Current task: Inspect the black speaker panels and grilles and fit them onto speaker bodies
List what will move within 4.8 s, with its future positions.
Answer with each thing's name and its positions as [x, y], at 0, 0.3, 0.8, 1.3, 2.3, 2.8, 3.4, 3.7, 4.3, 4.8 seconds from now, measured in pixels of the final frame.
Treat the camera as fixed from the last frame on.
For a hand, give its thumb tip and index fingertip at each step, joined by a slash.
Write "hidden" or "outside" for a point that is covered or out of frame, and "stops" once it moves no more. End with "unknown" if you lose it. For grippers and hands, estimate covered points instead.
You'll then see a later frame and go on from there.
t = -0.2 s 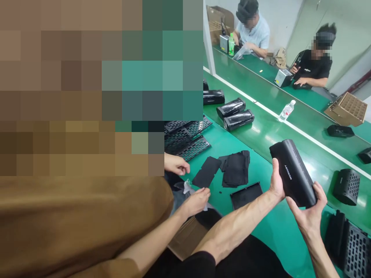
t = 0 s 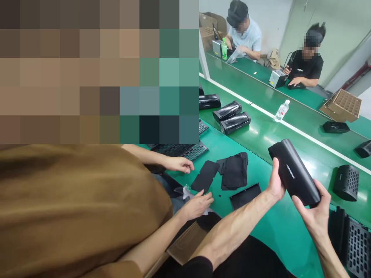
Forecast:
black speaker body: [294, 172] [310, 188] [319, 179] [303, 191] [292, 196] [310, 166] [321, 162] stops
black perforated grille panel: hidden hidden [299, 195] [293, 198] [283, 205] [298, 170] hidden hidden hidden hidden
black perforated grille panel: [246, 197] [246, 197] [246, 197] [246, 197] [246, 197] [246, 197] [246, 197] [250, 204] [273, 195] [272, 196]
left hand: [273, 158]/[288, 159] [284, 174]/[289, 146] [286, 177]/[298, 180] [279, 187]/[279, 165] [275, 180]/[273, 186] [278, 167]/[271, 163] [241, 195]/[239, 196] [248, 198]/[245, 201] [180, 159]/[191, 161] [264, 191]/[263, 185]
right hand: [295, 195]/[315, 182] [315, 211]/[327, 193] [298, 202]/[325, 178] [308, 210]/[318, 180] [301, 208]/[297, 207] [311, 179]/[306, 182] [276, 199]/[278, 207] [262, 197]/[264, 203] [289, 178]/[289, 185] [287, 177]/[287, 185]

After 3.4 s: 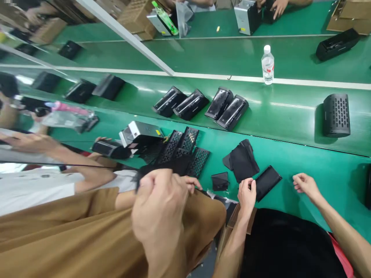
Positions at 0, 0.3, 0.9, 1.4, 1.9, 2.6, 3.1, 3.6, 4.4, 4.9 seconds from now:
black speaker body: [233, 112] [233, 112] [233, 112] [233, 112] [233, 112] [233, 112] [252, 113] [314, 137] [312, 173] [313, 173]
black perforated grille panel: [267, 182] [269, 182] [284, 180] [284, 179] [279, 179] [253, 168] [248, 173] [257, 173] [269, 178] [273, 177]
left hand: [256, 181]/[255, 181] [263, 182]/[261, 184] [162, 189]/[183, 179] [273, 178]/[273, 168] [267, 168]/[274, 169] [233, 163]/[254, 157] [228, 171]/[248, 162] [235, 166]/[261, 160] [245, 170]/[279, 168] [253, 169]/[278, 166]
right hand: [293, 173]/[298, 178] [278, 175]/[282, 178] [295, 159]/[301, 162] [293, 159]/[298, 162] [288, 157]/[293, 160] [248, 118]/[255, 122] [253, 112]/[255, 115] [334, 139]/[304, 132] [312, 176]/[317, 164] [318, 176]/[317, 166]

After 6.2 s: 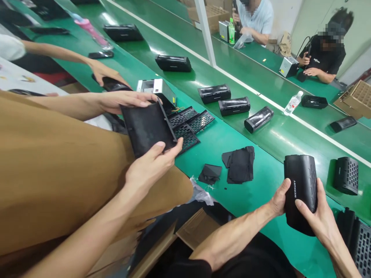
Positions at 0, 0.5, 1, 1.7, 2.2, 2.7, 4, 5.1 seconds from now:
black speaker body: [301, 193] [311, 194] [322, 195] [326, 194] [314, 196] [316, 198] [317, 196] [304, 194]
black perforated grille panel: [286, 195] hidden hidden hidden hidden hidden hidden [296, 205]
right hand: [296, 197]/[317, 179] [300, 206]/[333, 190] [323, 222]/[348, 204] [343, 226]/[366, 199] [306, 208]/[317, 178] [329, 227]/[337, 197] [327, 223]/[336, 199] [319, 205]/[319, 193]

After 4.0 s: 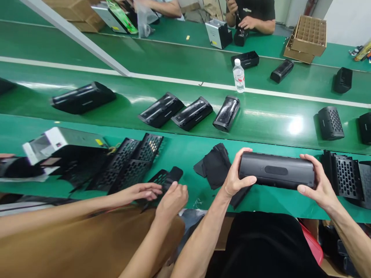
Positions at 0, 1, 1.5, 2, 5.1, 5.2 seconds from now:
black speaker body: [277, 171] [275, 167] [273, 171] [275, 148] [291, 123] [291, 123]
black speaker body: [227, 114] [227, 114] [227, 114] [227, 114] [295, 146] [299, 151]
black perforated grille panel: hidden [274, 179] [272, 178] [277, 148] hidden hidden
black perforated grille panel: [240, 195] [240, 195] [240, 195] [240, 195] [251, 171] [251, 172]
left hand: [256, 179]/[250, 150] [255, 169]/[251, 151] unknown
right hand: [298, 186]/[304, 157] [294, 168]/[294, 154] [289, 173]/[289, 164] [291, 151]/[288, 154] [311, 151]/[296, 144] [314, 157]/[305, 151]

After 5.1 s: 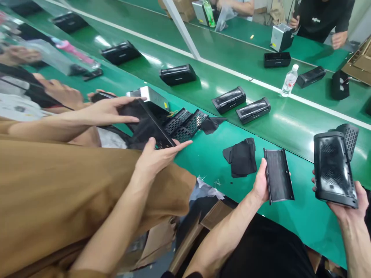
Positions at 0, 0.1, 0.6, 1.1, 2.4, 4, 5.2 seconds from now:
black speaker body: [334, 168] [336, 176] [323, 198] [303, 196] [317, 182] [326, 190] [333, 200]
black perforated grille panel: [279, 175] [281, 177] [283, 183] [282, 186] hidden hidden hidden
left hand: [198, 143]/[229, 143] [245, 153]/[270, 158] [265, 161]/[294, 169] [277, 165]/[303, 171] [287, 157]/[284, 138] [289, 175]/[289, 152] [286, 187]/[283, 162]
right hand: [354, 180]/[334, 167] [356, 189]/[342, 178] [334, 202]/[339, 174] [307, 199]/[322, 169] [316, 196]/[350, 178] [345, 201]/[350, 176] [339, 213]/[347, 181]

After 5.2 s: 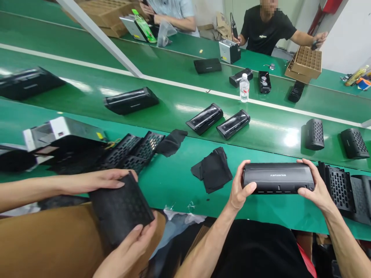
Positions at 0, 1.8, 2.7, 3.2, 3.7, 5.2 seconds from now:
black speaker body: [278, 178] [276, 177] [284, 182] [277, 187] [274, 187] [293, 129]
black perforated grille panel: hidden [223, 196] [223, 196] [223, 196] [223, 196] [260, 185]
left hand: [253, 183]/[248, 161] [250, 180]/[251, 171] [262, 187]/[258, 162] unknown

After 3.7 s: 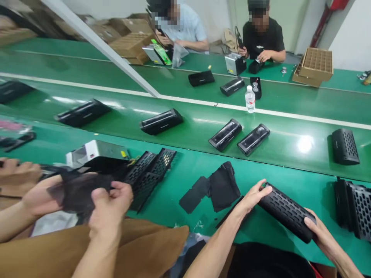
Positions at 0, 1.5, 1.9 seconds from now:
black speaker body: [287, 212] [305, 142] [305, 142]
black perforated grille panel: [230, 212] [271, 207] [275, 209]
left hand: [260, 176]/[260, 174] [261, 211]/[259, 200] [262, 213]/[263, 202]
right hand: [305, 214]/[299, 210] [284, 191]/[281, 193] [283, 197]/[285, 195]

